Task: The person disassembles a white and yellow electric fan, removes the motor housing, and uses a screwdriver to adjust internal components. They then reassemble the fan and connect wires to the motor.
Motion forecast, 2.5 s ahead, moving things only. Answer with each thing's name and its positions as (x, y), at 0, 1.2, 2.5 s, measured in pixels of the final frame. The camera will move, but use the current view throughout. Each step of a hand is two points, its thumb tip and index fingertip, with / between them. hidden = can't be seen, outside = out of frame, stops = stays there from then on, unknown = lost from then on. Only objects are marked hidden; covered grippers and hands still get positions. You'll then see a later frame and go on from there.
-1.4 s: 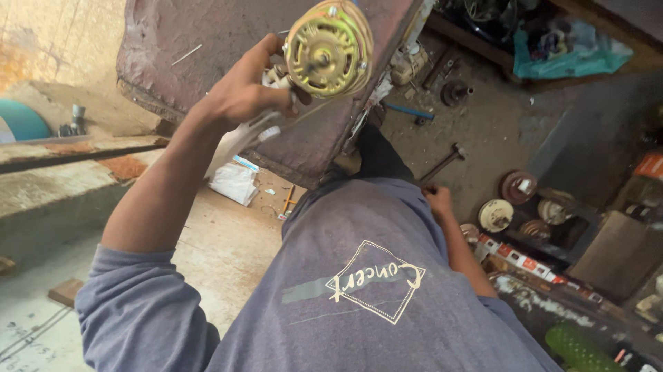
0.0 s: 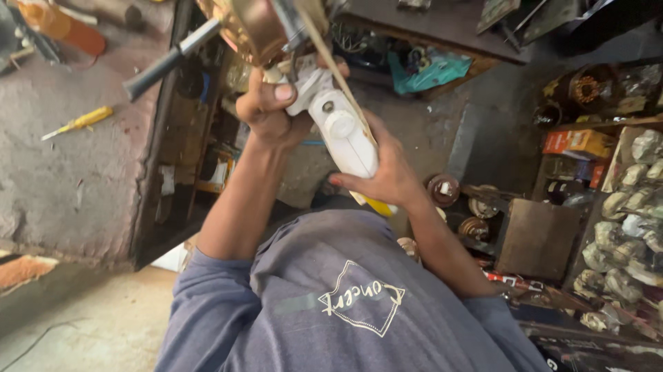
white and yellow fan body with motor: (337, 122) (368, 100) (335, 92)
left hand: (286, 96)/(312, 40) (334, 57)/(350, 59) (268, 69)/(284, 46)
right hand: (331, 181)/(354, 107) (394, 125)/(385, 111) (430, 157)/(406, 119)

